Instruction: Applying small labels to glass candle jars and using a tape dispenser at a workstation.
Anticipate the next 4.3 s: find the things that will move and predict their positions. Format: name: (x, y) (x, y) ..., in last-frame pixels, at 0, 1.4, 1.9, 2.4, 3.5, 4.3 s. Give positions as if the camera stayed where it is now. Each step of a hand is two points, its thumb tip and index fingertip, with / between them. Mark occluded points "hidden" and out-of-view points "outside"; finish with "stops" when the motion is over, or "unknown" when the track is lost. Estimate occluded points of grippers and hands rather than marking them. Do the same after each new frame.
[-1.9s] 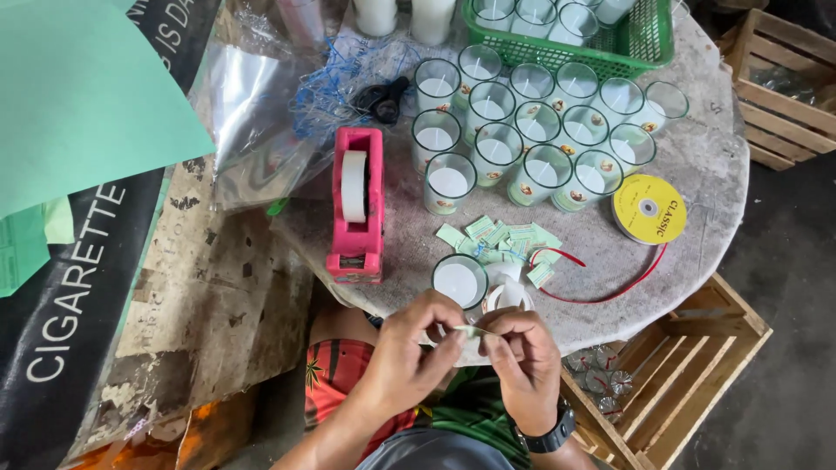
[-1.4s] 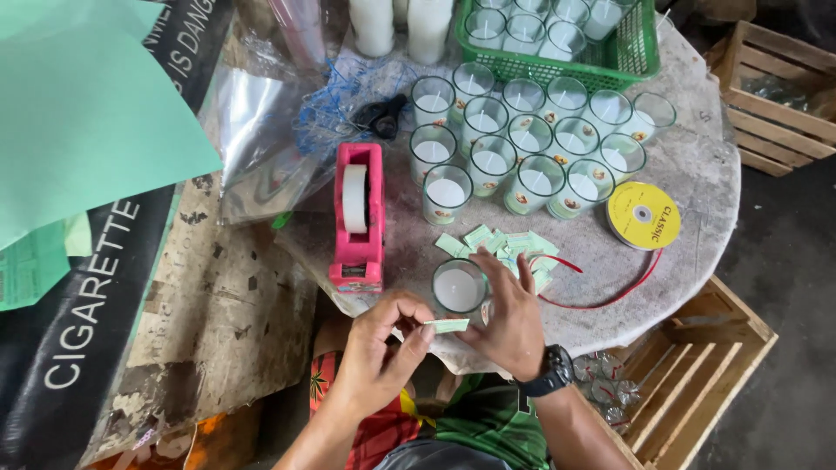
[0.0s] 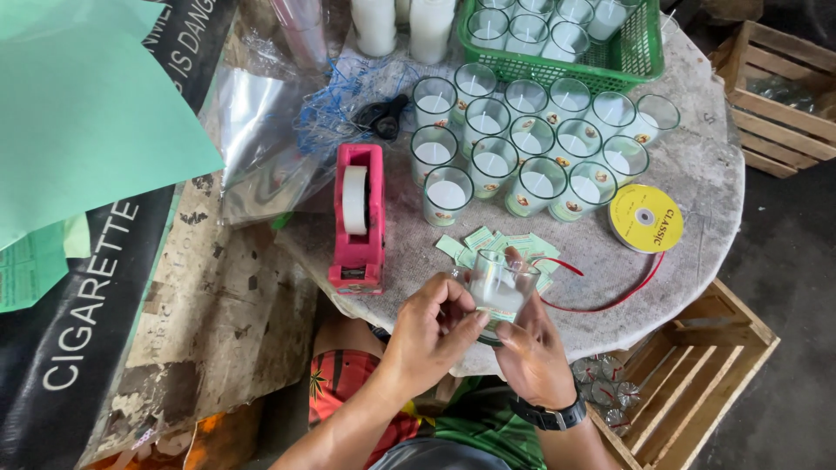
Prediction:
glass candle jar: (499, 295) (398, 294) (448, 306) (474, 308) (487, 315) (489, 317)
small green paper label: (496, 316) (390, 321) (449, 334) (472, 337) (490, 342) (493, 346)
left hand: (485, 314)/(467, 314) (346, 298)/(331, 301) (422, 350)/(404, 355) (459, 332)/(433, 328) (475, 335)/(447, 333) (482, 336)/(450, 331)
right hand: (494, 328)/(507, 252) (393, 328)/(417, 250) (452, 339)/(462, 262) (471, 343)/(487, 265) (497, 347)/(493, 270) (504, 348)/(491, 269)

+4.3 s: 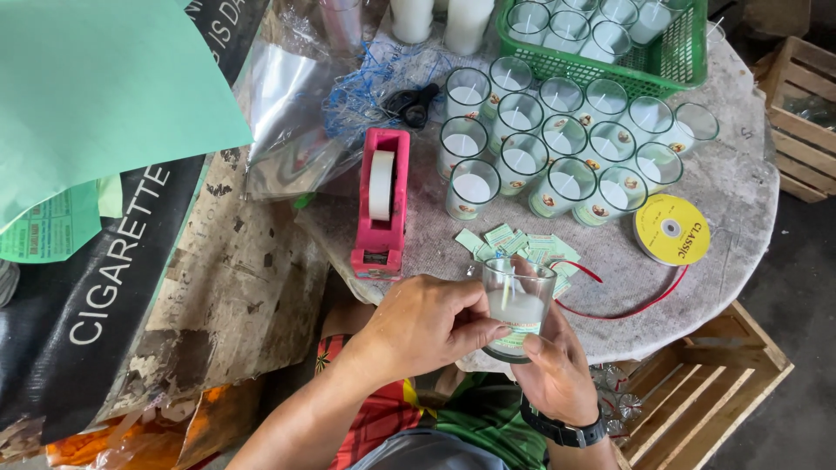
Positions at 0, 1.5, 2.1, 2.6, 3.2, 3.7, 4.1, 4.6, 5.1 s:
glass candle jar: (515, 308) (432, 296) (439, 289) (477, 330) (484, 328) (482, 331) (486, 321) (515, 362) (468, 281)
small green paper label: (513, 338) (433, 314) (434, 304) (475, 348) (484, 348) (478, 353) (481, 351) hidden hidden
left hand: (503, 328)/(471, 319) (377, 264)/(378, 265) (349, 282)/(348, 280) (486, 329)/(489, 336) (499, 329)/(506, 327) (495, 324)/(495, 321) (497, 327)/(488, 263) (504, 411)/(539, 356) (469, 316)/(498, 276)
right hand: (527, 341)/(516, 262) (440, 320)/(430, 261) (445, 311)/(443, 258) (488, 327)/(473, 288) (508, 326)/(482, 296) (480, 345)/(477, 288) (500, 348)/(483, 289) (537, 321)/(513, 315) (554, 350)/(550, 316)

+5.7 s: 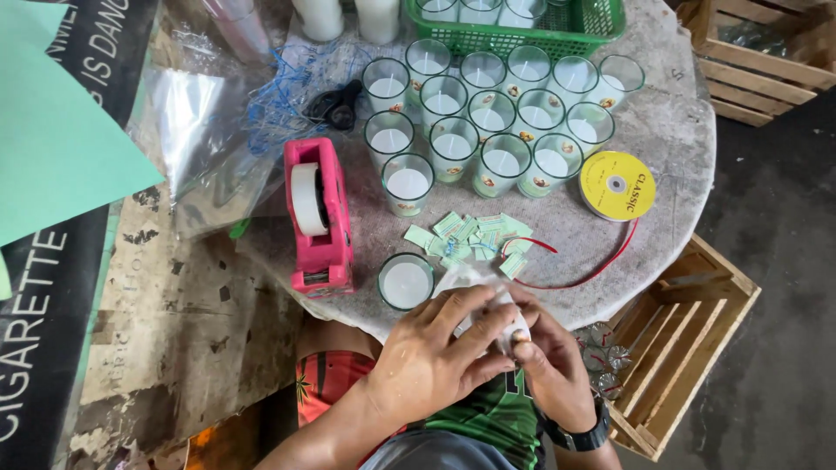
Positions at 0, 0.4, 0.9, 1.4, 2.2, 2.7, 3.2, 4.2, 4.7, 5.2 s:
glass candle jar: (406, 283) (406, 283) (406, 283) (406, 283) (406, 283) (406, 283) (413, 288) (443, 303) (447, 293) (471, 313)
white roll of stickers: (503, 324) (505, 320) (512, 322) (497, 298) (492, 293) stops
small round picture sticker: hidden (504, 338) hidden hidden (469, 354) (407, 316) (370, 315) (437, 298) (442, 299) (466, 347)
left hand: (519, 357)/(513, 309) (504, 333)/(489, 302) (495, 329)/(484, 322) (458, 319)/(452, 302) (424, 349)/(424, 318) (395, 322)/(393, 324) (358, 320)/(364, 325) (431, 303)/(418, 313) (430, 299)/(413, 310) (471, 334)/(427, 324)
right hand: (522, 345)/(507, 342) (501, 343)/(510, 337) (495, 339)/(509, 332) (488, 322)/(499, 310) (490, 352)/(475, 366) (455, 336)/(456, 302) (409, 316)/(429, 245) (472, 283)/(443, 248) (448, 300)/(452, 246) (463, 352)/(477, 261)

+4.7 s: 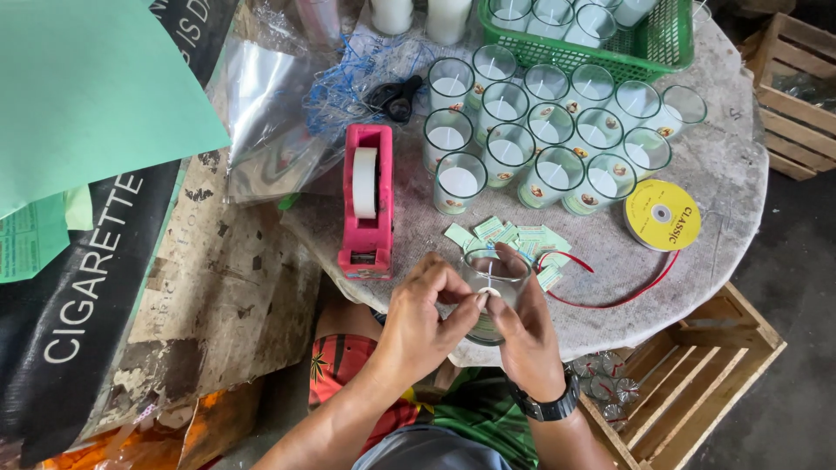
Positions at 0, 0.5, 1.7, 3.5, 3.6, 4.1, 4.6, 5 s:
glass candle jar: (494, 292) (522, 315) (703, 150) (691, 158) stops
glass candle jar: (635, 9) (635, 9) (635, 9) (659, 135) (606, 237) (411, 453) (425, 434) (456, 385)
small round picture sticker: (489, 298) (511, 347) hidden hidden hidden hidden hidden hidden
left hand: (479, 295)/(461, 304) (518, 335)/(474, 319) (376, 299)/(368, 304) unknown
right hand: (494, 300)/(500, 249) (515, 350)/(529, 266) (670, 158)/(737, 128) (685, 178)/(693, 163) (640, 278)/(639, 262) outside/(433, 456) outside/(421, 404) (472, 414)/(453, 370)

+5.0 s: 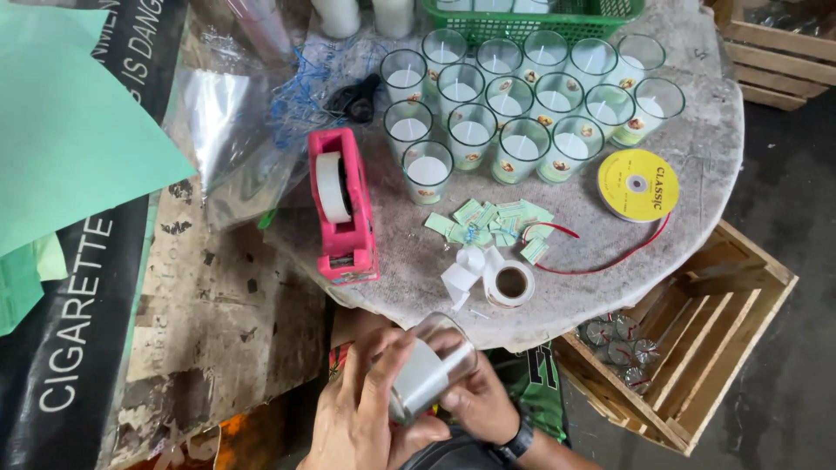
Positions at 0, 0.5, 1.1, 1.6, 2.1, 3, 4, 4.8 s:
glass candle jar: (428, 368) (418, 240) (419, 240) (419, 240) (419, 240) (415, 241) (453, 280) (440, 282)
small green paper label: hidden hidden hidden hidden (506, 195) (386, 303) (449, 302) (440, 306)
left hand: (447, 428)/(407, 335) (399, 378)/(362, 309) (432, 327)/(426, 307) (431, 360)/(423, 346) (441, 334)/(434, 321) (366, 309)/(368, 306) (438, 309)/(421, 280) (435, 308)/(409, 282)
right hand: (446, 394)/(430, 355) (420, 273)/(417, 227) (518, 262)/(519, 244) (467, 217)/(469, 196) (513, 208)/(516, 199) (412, 274)/(424, 209) (457, 315)/(466, 233) (441, 317)/(456, 235)

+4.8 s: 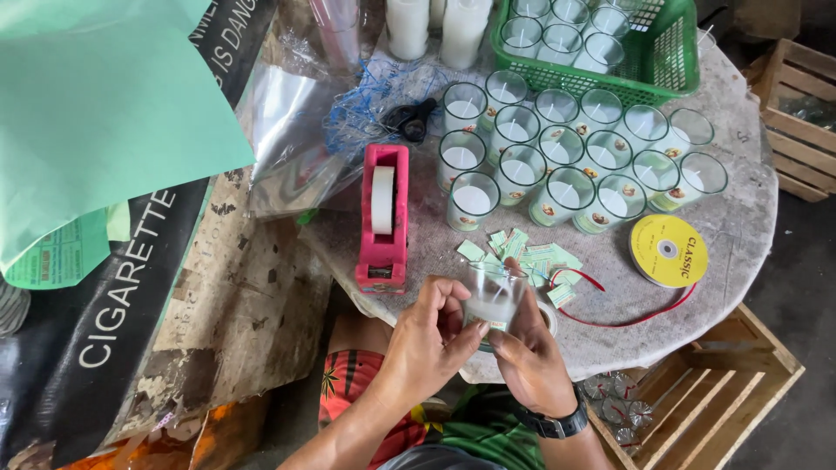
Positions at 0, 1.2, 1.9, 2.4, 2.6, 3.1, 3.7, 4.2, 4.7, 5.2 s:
glass candle jar: (491, 303) (434, 299) (464, 322) (498, 333) (500, 332) (518, 318) (489, 308) (437, 300) (435, 299) (441, 306)
small green paper label: (487, 325) (428, 321) (459, 348) (494, 364) (496, 366) (525, 345) (488, 330) (431, 321) (429, 318) (438, 327)
left hand: (484, 326)/(463, 297) (377, 285)/(374, 290) (398, 347)/(394, 357) (482, 360)/(454, 358) (484, 357)/(448, 351) (501, 418)/(483, 315) (442, 364)/(426, 298) (375, 253)/(369, 265) (376, 300)/(372, 307) (346, 310)/(346, 312)
right hand: (488, 336)/(510, 261) (432, 330)/(435, 268) (469, 354)/(476, 274) (498, 369)/(506, 280) (502, 369)/(507, 281) (533, 352)/(508, 286) (495, 341)/(500, 273) (435, 333)/(440, 273) (434, 327)/(437, 270) (441, 332)/(453, 273)

